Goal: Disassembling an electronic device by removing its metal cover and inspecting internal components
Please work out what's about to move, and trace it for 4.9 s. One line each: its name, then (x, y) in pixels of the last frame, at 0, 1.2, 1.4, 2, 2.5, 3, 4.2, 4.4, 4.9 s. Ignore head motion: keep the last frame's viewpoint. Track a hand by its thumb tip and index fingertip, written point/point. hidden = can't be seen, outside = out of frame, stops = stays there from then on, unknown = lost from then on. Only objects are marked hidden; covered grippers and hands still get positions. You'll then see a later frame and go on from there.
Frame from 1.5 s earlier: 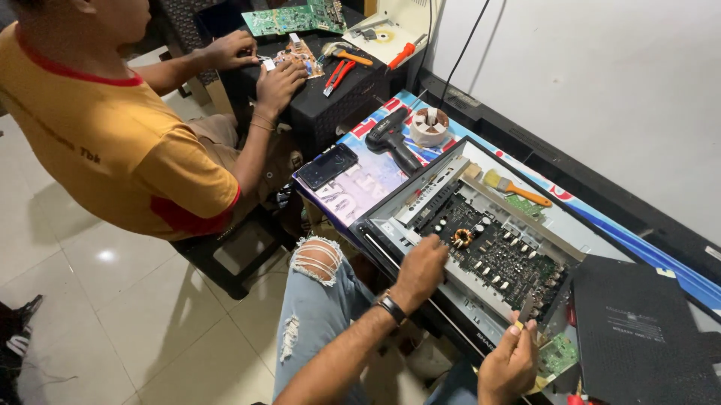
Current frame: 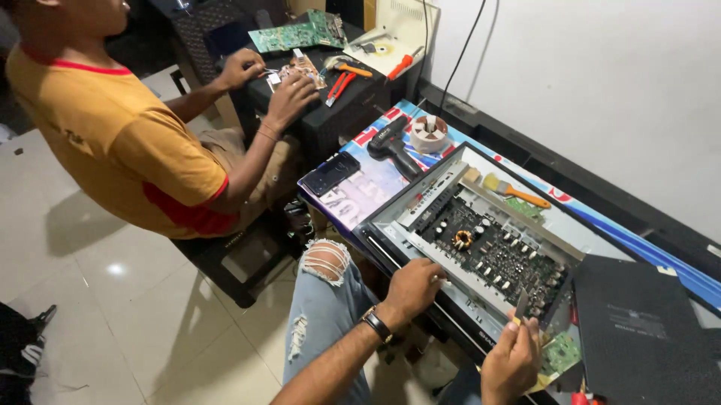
metal blade with yellow tape grip: (519, 312) (516, 303) (513, 302) (510, 302) (531, 320) (525, 335) (539, 340) (542, 341) (535, 340)
left hand: (436, 284)/(440, 279) (352, 255)/(350, 258) (328, 242)/(348, 257) (384, 374)/(386, 395) (388, 303)/(383, 305) (434, 197)/(435, 198) (437, 251)/(435, 238) (435, 250)/(432, 242) (453, 275)/(455, 252)
right hand: (512, 328)/(508, 317) (512, 318)/(511, 312) (511, 314)/(510, 307) (511, 315)/(510, 310) (528, 333)/(528, 327) (522, 345)/(524, 332) (536, 356)/(537, 339) (536, 353)/(537, 337) (536, 350)/(528, 338)

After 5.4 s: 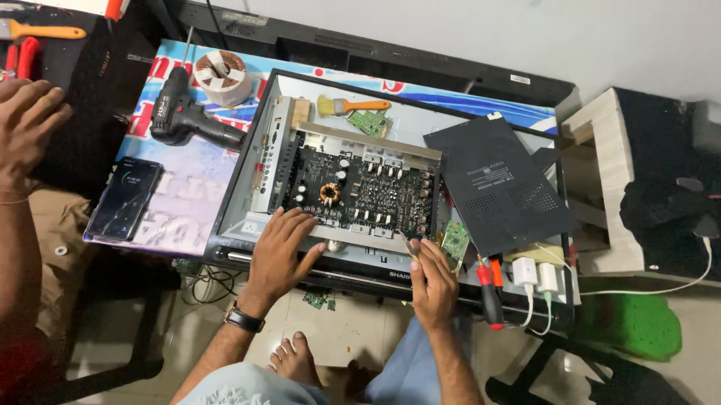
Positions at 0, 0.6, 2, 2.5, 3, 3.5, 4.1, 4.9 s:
metal blade with yellow tape grip: (411, 250) (407, 243) (428, 243) (423, 225) (393, 214) (388, 219) (384, 216) (383, 216)
left hand: (328, 245)/(318, 221) (317, 243)/(308, 224) (313, 239)/(303, 227) (319, 242)/(309, 230) (320, 239)/(313, 232) (314, 243)/(309, 228) (309, 241)/(305, 227) (285, 237)/(281, 215)
right hand: (414, 261)/(407, 249) (412, 265)/(404, 253) (431, 258)/(420, 240) (425, 235)/(419, 225) (394, 225)/(385, 223) (390, 231)/(383, 230) (388, 228)/(383, 224) (385, 225)/(377, 226)

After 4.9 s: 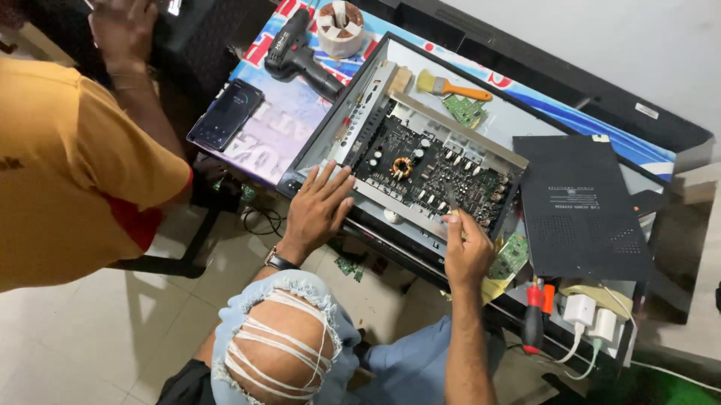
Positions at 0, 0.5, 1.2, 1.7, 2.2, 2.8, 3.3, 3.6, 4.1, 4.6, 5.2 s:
metal blade with yellow tape grip: (454, 208) (456, 206) (468, 200) (469, 211) (470, 212) (477, 223) (521, 243) (532, 242) (524, 240) (526, 240) (510, 266)
left hand: (356, 198)/(358, 176) (379, 221)/(380, 194) (388, 230)/(393, 218) (375, 172)/(369, 151) (377, 175)/(376, 157) stops
right hand: (454, 217)/(444, 216) (455, 217)/(447, 214) (467, 215)/(471, 196) (452, 217)/(464, 201) (453, 216)/(467, 199) (456, 226)/(481, 207) (526, 238)/(521, 230) (533, 236)/(530, 231) (519, 240)/(521, 235) (523, 241)/(521, 236) (501, 262)/(505, 255)

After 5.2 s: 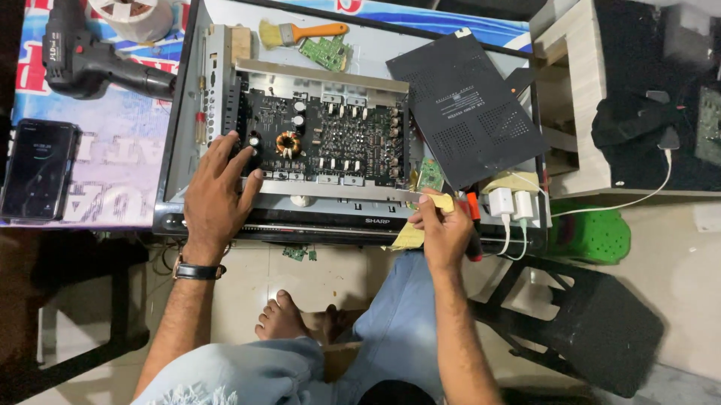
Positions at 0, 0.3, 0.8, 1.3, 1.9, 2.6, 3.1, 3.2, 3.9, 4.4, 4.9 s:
metal blade with yellow tape grip: (429, 199) (418, 206) (404, 200) (366, 190) (325, 191) (290, 180) (266, 180) (262, 181) (366, 201) (435, 209) (384, 202)
left hand: (260, 168)/(250, 148) (259, 167)/(250, 149) (253, 169)/(247, 151) (241, 167)/(244, 152) (208, 168)/(215, 141) (198, 170)/(204, 143) (191, 166)/(201, 143) (188, 164)/(198, 143) (246, 180)/(218, 144) (245, 174)/(237, 142) (239, 173)/(229, 142)
right hand: (420, 200)/(421, 191) (415, 204)/(415, 194) (402, 198)/(400, 189) (362, 193)/(359, 184) (326, 190)/(323, 183) (285, 184)/(282, 178) (265, 186)/(261, 181) (262, 184)/(259, 180) (361, 202)/(361, 196) (431, 207)/(432, 202) (381, 202)/(379, 198)

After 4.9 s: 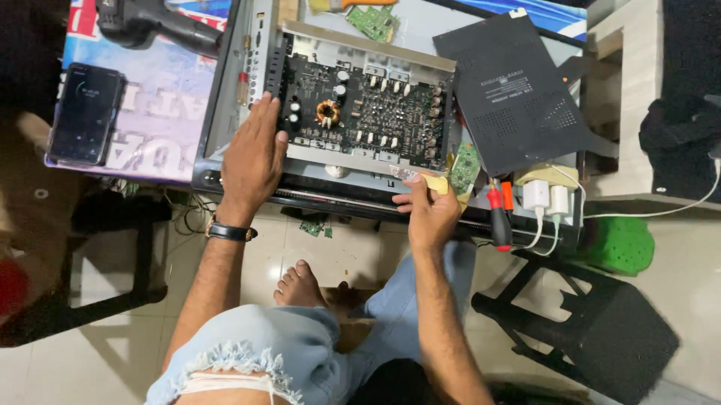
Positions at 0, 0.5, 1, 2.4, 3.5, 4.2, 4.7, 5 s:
metal blade with yellow tape grip: (424, 179) (344, 164) (275, 159) (393, 174) (304, 180) (430, 165) stops
left hand: (283, 134)/(277, 101) (190, 123)/(202, 100) (189, 124)/(199, 99) (222, 129)/(221, 106) (223, 128)/(216, 105) (288, 139)/(263, 98) (267, 131)/(250, 91) (270, 133)/(248, 92)
right hand: (420, 179)/(418, 175) (341, 165)/(340, 160) (274, 161)/(272, 155) (387, 174)/(388, 167) (300, 180)/(299, 168) (424, 165)/(425, 155) stops

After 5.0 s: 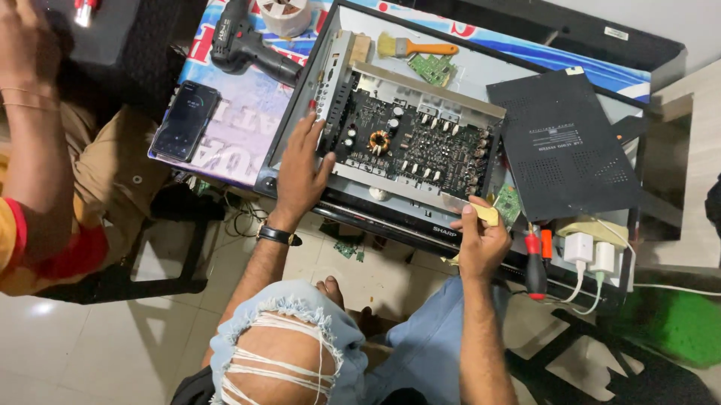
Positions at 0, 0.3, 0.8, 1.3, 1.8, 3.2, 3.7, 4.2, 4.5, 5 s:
metal blade with yellow tape grip: (474, 209) (474, 210) (474, 212) (474, 212) (472, 211) (413, 198) (331, 188) (490, 235) (477, 224) (408, 197)
left hand: (333, 157)/(322, 121) (324, 154)/(320, 123) (328, 152)/(315, 119) (322, 150)/(312, 121) (310, 152)/(310, 125) (303, 155)/(308, 128) (278, 149)/(281, 125) (313, 162)/(324, 135) (303, 154)/(314, 131) (284, 149)/(290, 130)
right hand: (469, 208)/(471, 199) (468, 207)/(471, 198) (468, 209)/(471, 200) (468, 208)/(471, 200) (466, 209)/(469, 201) (408, 197)/(408, 191) (328, 190)/(326, 183) (484, 232)/(486, 224) (472, 223)/(474, 216) (403, 197)/(403, 190)

